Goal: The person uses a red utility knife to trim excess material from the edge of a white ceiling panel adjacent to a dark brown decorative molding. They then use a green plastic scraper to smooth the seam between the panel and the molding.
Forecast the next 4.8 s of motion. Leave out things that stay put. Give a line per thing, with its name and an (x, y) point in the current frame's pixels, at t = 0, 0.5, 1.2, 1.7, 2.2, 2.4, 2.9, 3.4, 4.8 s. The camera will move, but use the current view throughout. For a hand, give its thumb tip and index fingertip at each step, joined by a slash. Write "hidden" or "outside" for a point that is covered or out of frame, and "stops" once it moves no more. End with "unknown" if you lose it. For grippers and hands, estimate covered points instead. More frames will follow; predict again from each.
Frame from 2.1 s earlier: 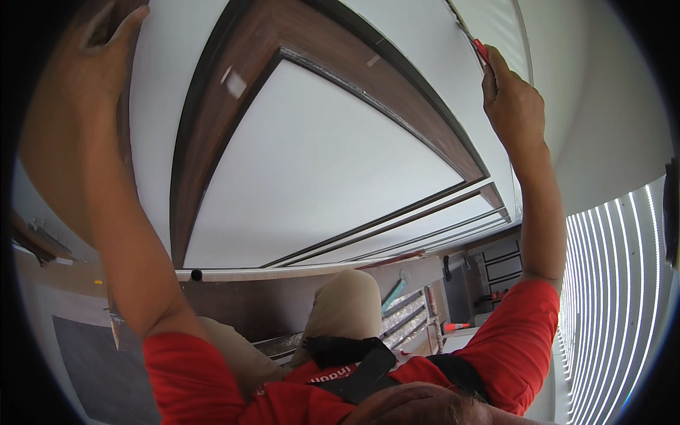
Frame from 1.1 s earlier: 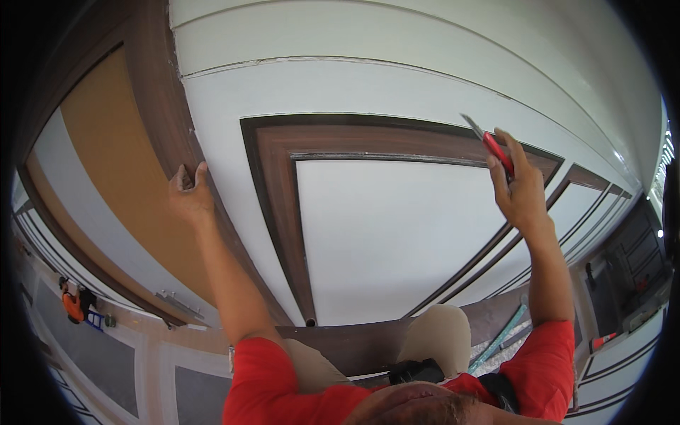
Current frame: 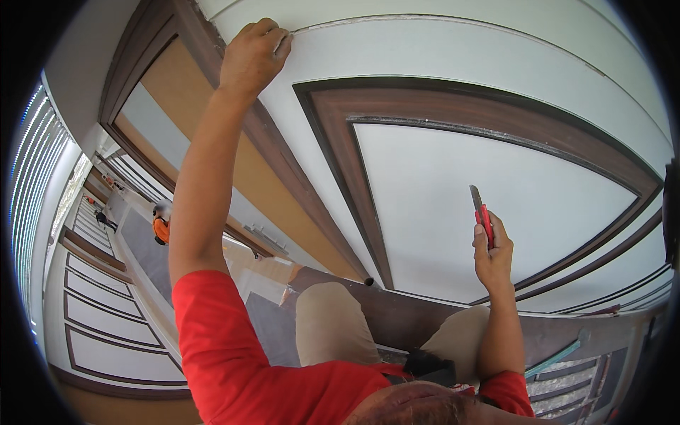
short white trimmed strip: (283, 40) (258, 47) (224, 67) (286, 38) (271, 105) (368, 181) hidden hidden hidden
left hand: (289, 35)/(283, 35) (263, 49)/(258, 46) (304, 75)/(284, 58) (269, 49)/(269, 39) (249, 120)/(253, 100) (348, 189)/(354, 170) (311, 92)/(299, 80) (242, 78)/(244, 55) (338, 54)/(316, 29)

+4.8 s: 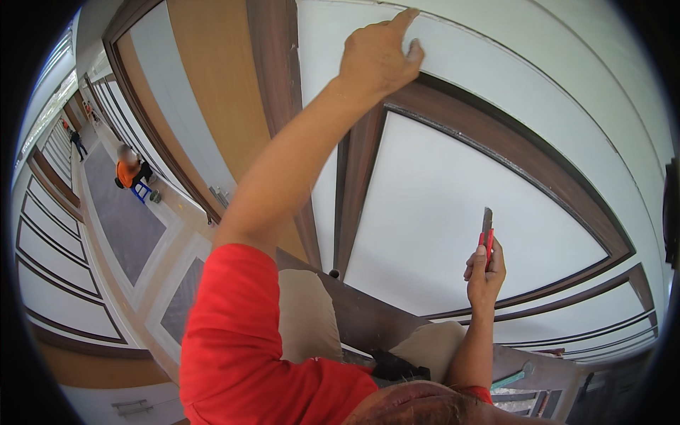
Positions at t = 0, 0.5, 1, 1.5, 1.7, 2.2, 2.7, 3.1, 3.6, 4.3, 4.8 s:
red utility knife: (487, 240) (490, 235) (474, 63) (415, 7) (412, 5) (402, 2) (439, 15) (418, 6) (436, 7) (451, 11) outside
left hand: (411, 43)/(398, 11) (390, 61)/(375, 50) (360, 74)/(346, 65) (358, 79)/(353, 75) stops
right hand: (483, 244)/(483, 234) (484, 244)/(492, 228) (484, 88)/(484, 54) (431, 21)/outside (428, 19)/outside (421, 16)/outside (458, 25)/(454, 8) (437, 19)/outside (456, 27)/(461, 3) (450, 25)/(468, 6) (434, 9)/(452, 10)

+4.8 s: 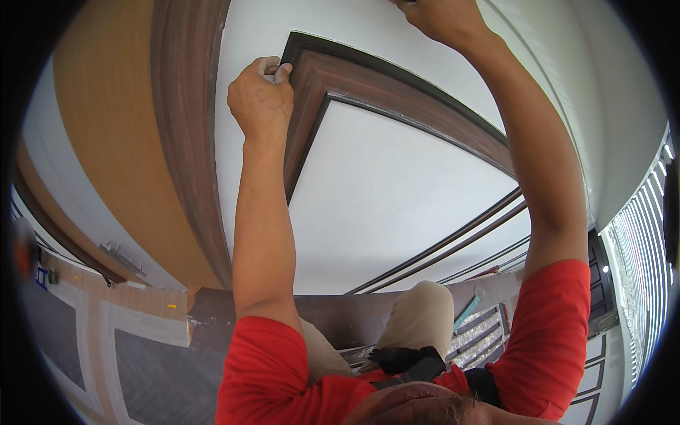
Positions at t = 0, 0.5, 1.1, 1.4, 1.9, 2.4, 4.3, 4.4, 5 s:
red utility knife: (496, 8) (548, 19) (472, 16) (513, 57) (535, 78) (557, 151) (447, 13) (453, 20) (422, 188)
long white trimmed strip: (412, 6) (412, 6) (452, 21) (499, 50) (520, 67) (518, 157) hidden hidden hidden
left hand: (284, 67)/(276, 64) (283, 67)/(274, 63) (279, 67)/(270, 63) (282, 66)/(271, 62) (278, 67)/(268, 63) (279, 66)/(264, 64) (287, 68)/(274, 63) (287, 68)/(273, 63) (297, 47)/(269, 41)
right hand: outside (496, 2)/(501, 3) (454, 22)/(462, 24) (489, 55)/(492, 53) (505, 66)/(506, 66) (518, 154)/(517, 143) (437, 30)/(443, 25) (440, 38)/(445, 32) (421, 204)/(418, 182)

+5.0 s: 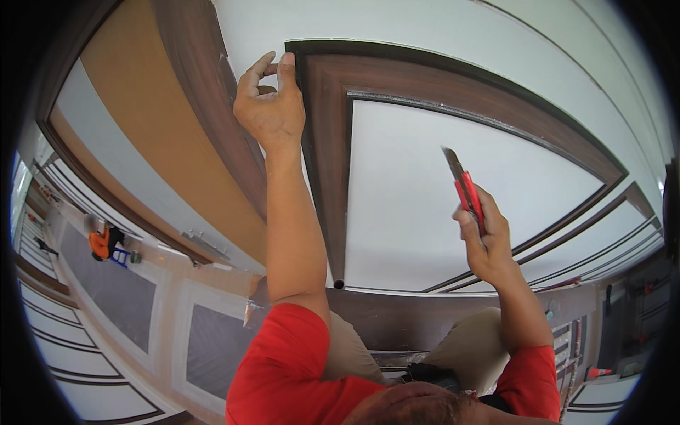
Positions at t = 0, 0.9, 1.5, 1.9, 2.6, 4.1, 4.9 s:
red utility knife: (467, 192) (499, 207) (518, 200) (529, 196) (564, 90) hidden hidden
left hand: (295, 56)/(273, 56) (337, 7)/outside (462, 56)/(468, 31) (473, 99)/(461, 73) (363, 85)/(337, 73) (344, 97)/(329, 99) (347, 94)/(335, 93)
right hand: (463, 213)/(465, 185) (499, 224)/(493, 201) (514, 223)/(510, 198) (524, 217)/(524, 192) (565, 120)/(573, 90) (540, 50)/(539, 27) (534, 41)/(533, 18)

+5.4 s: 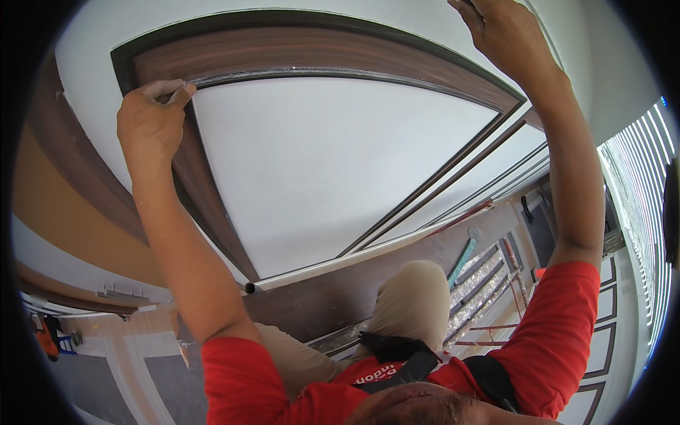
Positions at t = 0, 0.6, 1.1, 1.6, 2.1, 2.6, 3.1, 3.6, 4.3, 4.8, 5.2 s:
red utility knife: hidden hidden (492, 20) (502, 29) (499, 30) (509, 38) (505, 33) outside outside outside (485, 12)
right hand: (460, 1)/outside (477, 17)/outside (494, 32)/(494, 10) (502, 41)/(503, 20) (508, 48)/(509, 26) (513, 53)/(512, 32) (518, 51)/(517, 33) (454, 4)/outside outside outside (491, 28)/(491, 6)

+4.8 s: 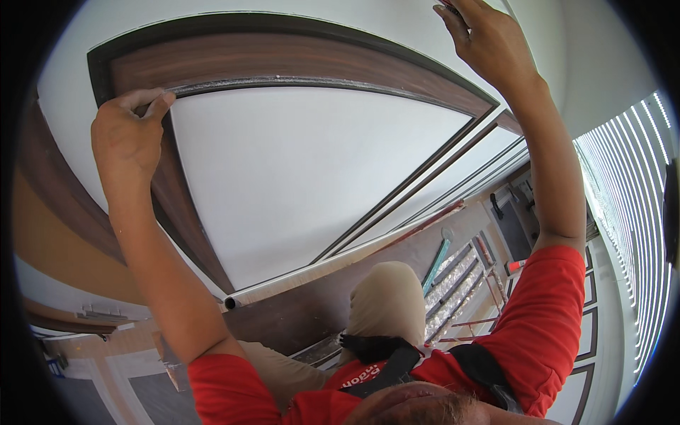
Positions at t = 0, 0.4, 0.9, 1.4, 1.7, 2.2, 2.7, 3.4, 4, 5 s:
red utility knife: (450, 5) (468, 22) (478, 35) (489, 46) (501, 46) (422, 31) outside outside outside outside
left hand: (166, 92)/(151, 92) (165, 97)/(150, 98) (161, 98)/(143, 106) (166, 91)/(155, 90) (166, 97)/(156, 98) (165, 98)/(150, 98) (167, 95)/(154, 96) stops
right hand: (443, 11)/outside (472, 38)/(474, 16) (487, 52)/(488, 33) (494, 61)/(495, 42) (511, 64)/(512, 47) (435, 66)/(440, 36) outside outside (382, 14)/outside outside

